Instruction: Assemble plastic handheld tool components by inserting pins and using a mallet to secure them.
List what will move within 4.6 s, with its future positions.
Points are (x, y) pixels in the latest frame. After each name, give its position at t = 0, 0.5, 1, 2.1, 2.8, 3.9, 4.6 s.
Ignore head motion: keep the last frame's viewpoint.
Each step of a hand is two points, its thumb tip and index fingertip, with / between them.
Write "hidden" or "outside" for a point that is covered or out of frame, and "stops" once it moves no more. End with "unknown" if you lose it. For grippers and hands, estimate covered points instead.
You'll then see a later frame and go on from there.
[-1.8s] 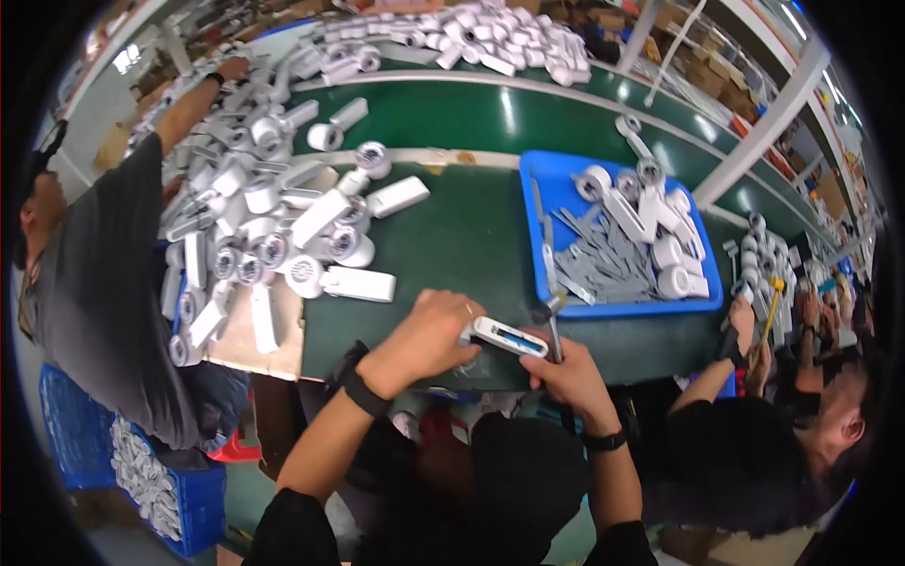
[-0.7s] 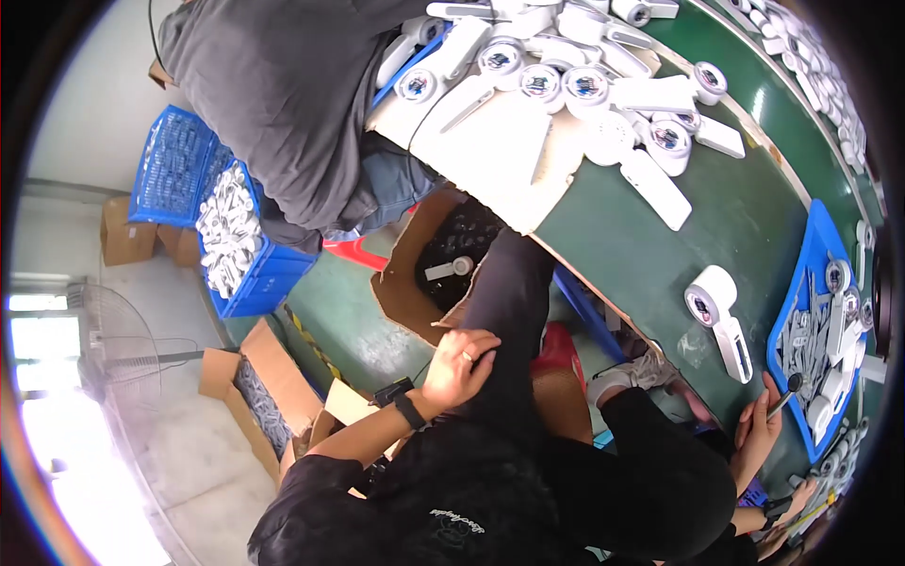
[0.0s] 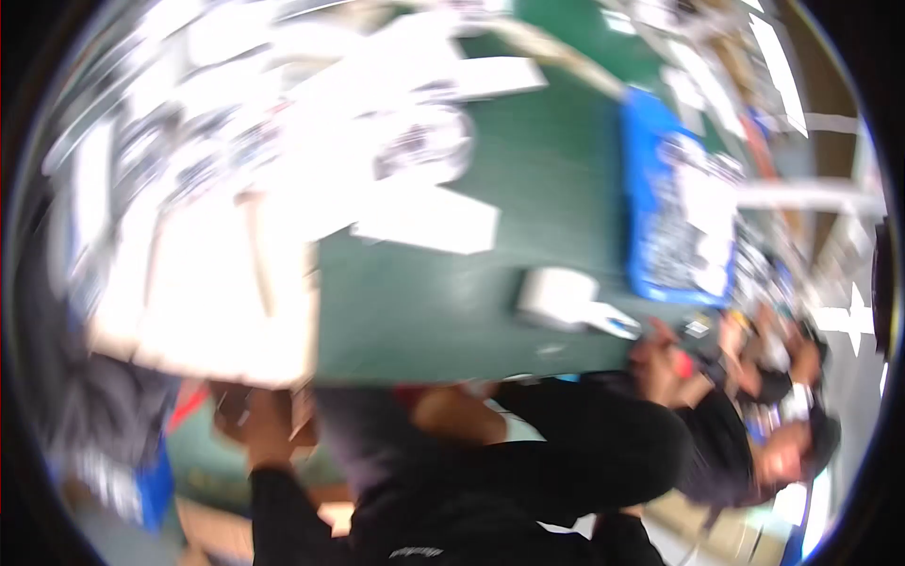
mallet with yellow and black head: (689, 340) (683, 369) (694, 357) (652, 320) (644, 321) (655, 321) (665, 315)
left hand: (366, 304)/(363, 290) (478, 288)/(483, 273) (351, 308)/(348, 290) unknown
right hand: (655, 335)/(652, 320) (656, 346)/(651, 332) (663, 343)/(660, 332) (639, 319)/(631, 326) (634, 322)/(631, 304) (641, 316)/(636, 300) (645, 313)/(642, 296)

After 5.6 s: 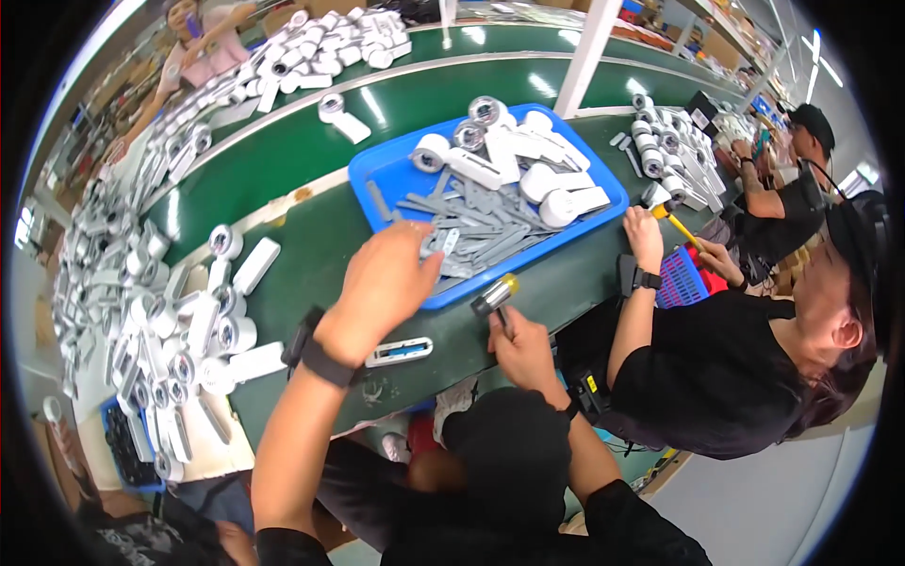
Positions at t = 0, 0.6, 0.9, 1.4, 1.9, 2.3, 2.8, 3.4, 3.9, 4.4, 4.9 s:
mallet with yellow and black head: (502, 311) (482, 331) (500, 322) (498, 317) (501, 316) (506, 304) (482, 306) (463, 308) (477, 305) (456, 320) (461, 326)
white handheld fan with slotted handle: (454, 160) (430, 156) (397, 159) (326, 250) (314, 256) stops
gray plastic cover strip: hidden hidden hidden hidden hidden (418, 230) (417, 335) (407, 331) (418, 340) (404, 344) (406, 348)
left hand: (434, 259)/(429, 230) (453, 165)/(455, 161) (390, 172)/(388, 156) (324, 256)/(324, 251) (415, 252)/(412, 237) (391, 248)/(389, 241) (377, 343)/(375, 324) (367, 376)/(326, 330) (361, 345)/(332, 325) (383, 361)/(367, 335) (387, 365)/(369, 337)
right hand: (492, 319)/(496, 329) (485, 332)/(484, 322) (494, 333)/(491, 316) (491, 330)/(488, 312) (492, 328)/(488, 313) (491, 313)/(484, 312) (451, 332)/(441, 323) (439, 327)/(433, 326) (446, 330)/(447, 332) (437, 340)/(434, 334) (440, 346)/(440, 344)

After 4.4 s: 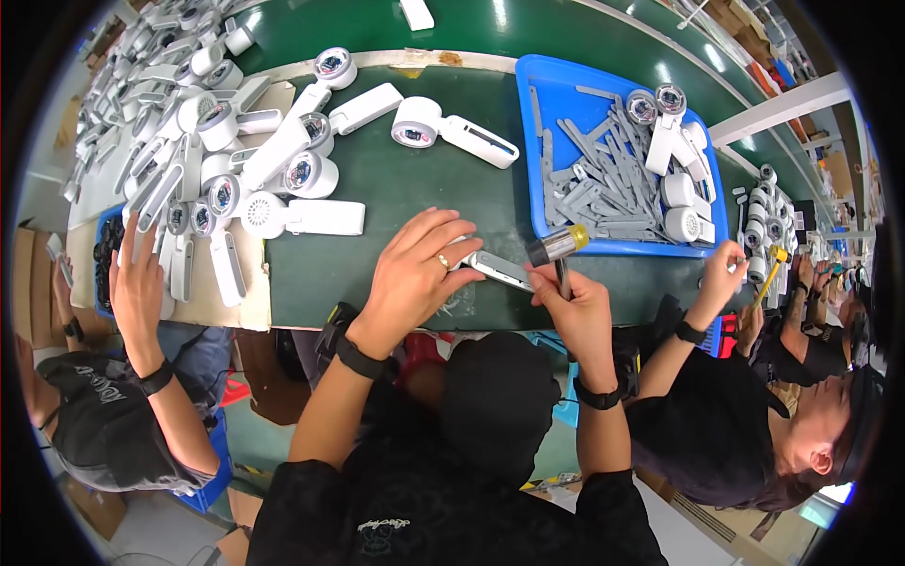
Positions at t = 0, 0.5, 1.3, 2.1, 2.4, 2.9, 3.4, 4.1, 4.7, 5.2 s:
white handheld fan with slotted handle: (478, 260) (482, 266) (482, 269) (493, 270) (495, 270) (494, 267) (495, 268) (500, 269) (497, 262) (497, 275)
mallet with yellow and black head: (561, 270) (564, 279) (558, 267) (556, 281) (546, 280) (542, 282) (571, 308) (597, 313) (532, 289) (574, 319)
gray plastic cover strip: (503, 267) (504, 272) (501, 270) (510, 277) (507, 277) (510, 275) (516, 278) (518, 278) (518, 282) (517, 286)
left hand: (475, 276)/(477, 242) (476, 280)/(479, 246) (472, 275)/(477, 256) (495, 288)/(507, 262) (494, 283)/(506, 262) (491, 281)/(509, 272) (493, 283)/(508, 272) (494, 283)/(509, 274) (492, 283)/(505, 276) (492, 286)/(511, 280)
right hand: (534, 279)/(531, 270) (534, 287)/(532, 284) (533, 279)/(521, 275) (524, 301)/(531, 276) (512, 296)/(525, 277) (514, 292)/(527, 275) (574, 331)/(580, 306) (562, 322)/(587, 295) (511, 299)/(531, 270) (552, 331)/(576, 299)

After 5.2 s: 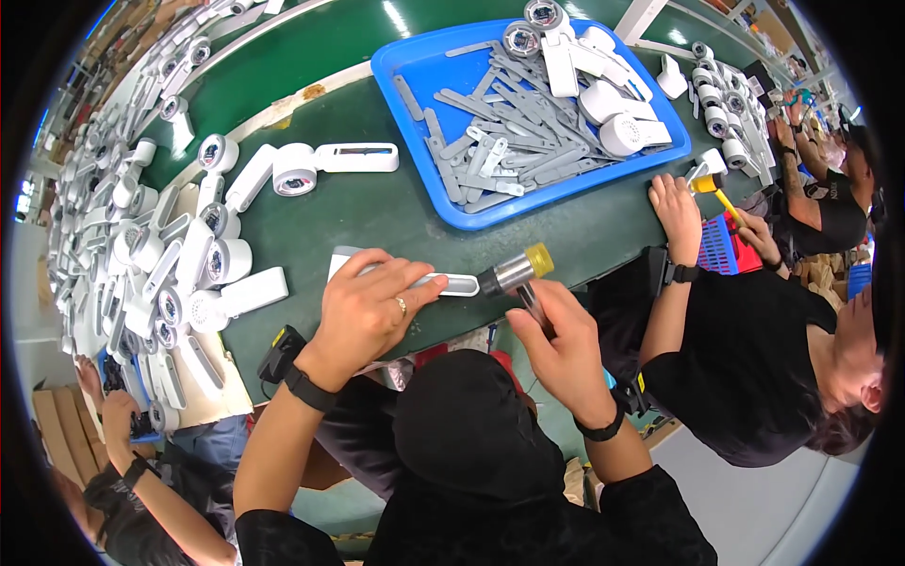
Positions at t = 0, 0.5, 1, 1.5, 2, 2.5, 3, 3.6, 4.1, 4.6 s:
white handheld fan with slotted handle: (424, 282) (424, 282) (392, 254) (370, 252) (376, 252) (371, 257) (370, 255) (378, 245) (373, 243) (388, 193)
mallet with yellow and black head: (527, 294) (510, 288) (546, 274) (475, 256) (418, 255) (404, 254) (400, 247) (464, 218) (496, 246) (463, 232)
gray plastic cover strip: (451, 284) (451, 284) (394, 305) (368, 269) (373, 273) (373, 273) (372, 270) (378, 265) (369, 265) hidden
left hand: (426, 294)/(440, 281) (430, 293)/(442, 279) (393, 303)/(407, 299) (379, 299)/(356, 275) (383, 282)/(358, 268) (381, 278)/(363, 270) (380, 275)/(364, 270) (371, 282)/(357, 268) (362, 280)/(348, 264) (408, 246)/(428, 225)
right hand: (508, 317)/(522, 272) (531, 315)/(519, 277) (551, 305)/(541, 279) (493, 285)/(476, 251) (446, 274)/(415, 240) (436, 278)/(385, 242) (432, 279)/(383, 244) (467, 258)/(459, 214) (488, 273)/(485, 231) (435, 275)/(442, 249)

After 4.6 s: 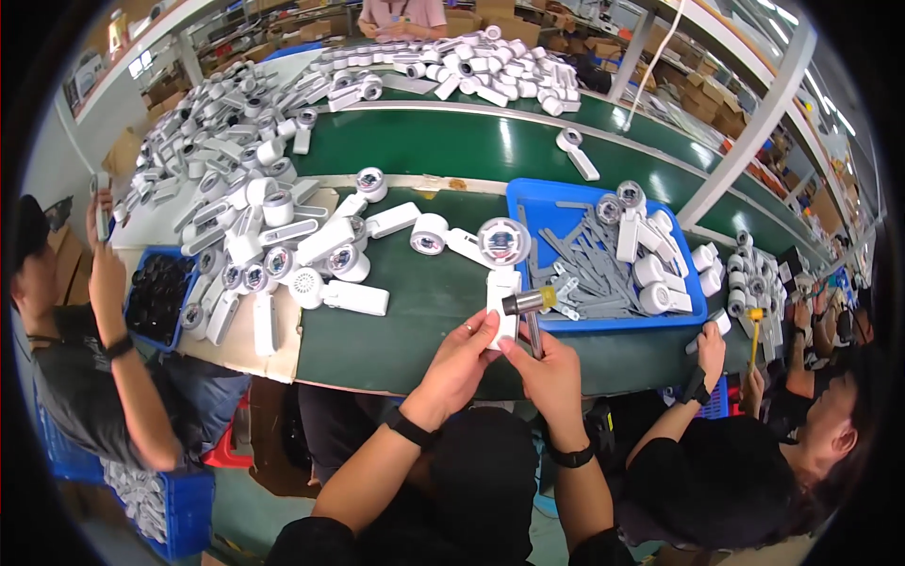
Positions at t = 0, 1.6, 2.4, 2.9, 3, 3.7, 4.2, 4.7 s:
white handheld fan with slotted handle: (502, 277) (473, 339) stops
mallet with yellow and black head: (533, 325) (596, 346) (600, 339) (614, 348) (609, 348) (604, 352) stops
left hand: (498, 317)/(510, 313) (544, 249)/(551, 239) (545, 229)/(535, 227) (569, 269)/(576, 245) (572, 303)/(585, 284) (557, 243)/(563, 234) (556, 264)/(549, 251) (559, 260)/(554, 260)
right hand: (505, 346)/(513, 333) (579, 344)/(571, 352) (585, 336)/(576, 342) (592, 342)/(582, 346) (591, 343)/(581, 347) (586, 347)/(577, 352) (584, 347)/(575, 352) (580, 351)/(570, 347)

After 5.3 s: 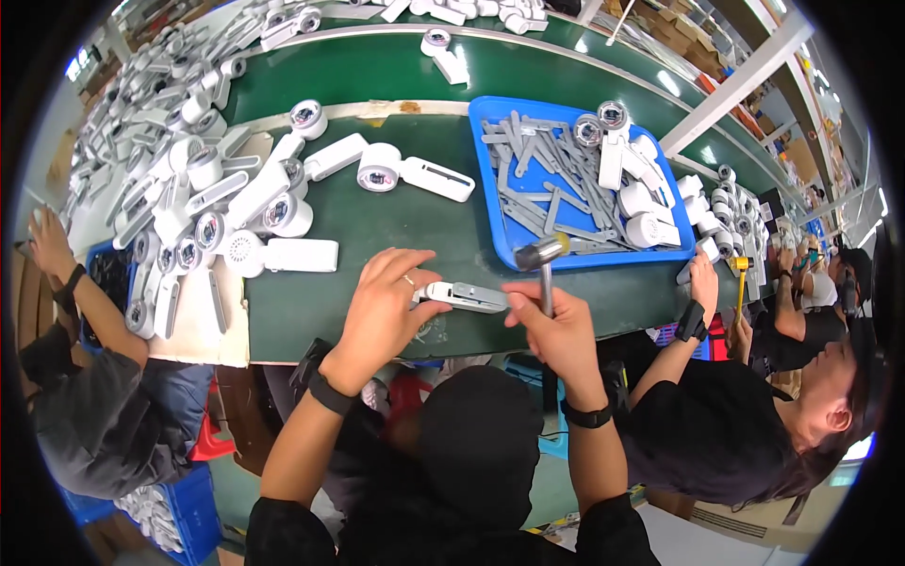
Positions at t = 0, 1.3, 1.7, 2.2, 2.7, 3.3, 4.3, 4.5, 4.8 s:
white handheld fan with slotted handle: (444, 293) (441, 294) (451, 298) (462, 293) (466, 294) (452, 270) (439, 278) (441, 277) (444, 272)
mallet with yellow and black head: (546, 286) (518, 289) (515, 288) (543, 321) (528, 319) (545, 314) (477, 277) (468, 287) (560, 269)
gray plastic cover strip: (479, 296) (464, 300) (473, 303) (483, 302) (484, 301) (429, 315) (432, 290) (430, 294) (443, 290)
left hand: (439, 307)/(435, 277) (442, 313)/(435, 293) (458, 312)/(466, 293) (465, 313)/(472, 299) (465, 310)/(472, 297) (430, 302)/(452, 302) (428, 318)/(427, 301) (426, 322)/(428, 303) (406, 318)/(418, 304)
right hand: (516, 294)/(507, 288) (493, 296)/(481, 303) (491, 296)/(480, 300) (545, 336)/(541, 314) (536, 341)/(542, 300) (545, 331)/(551, 302) (479, 307)/(476, 282) (478, 310)/(479, 277) (559, 280)/(544, 260)

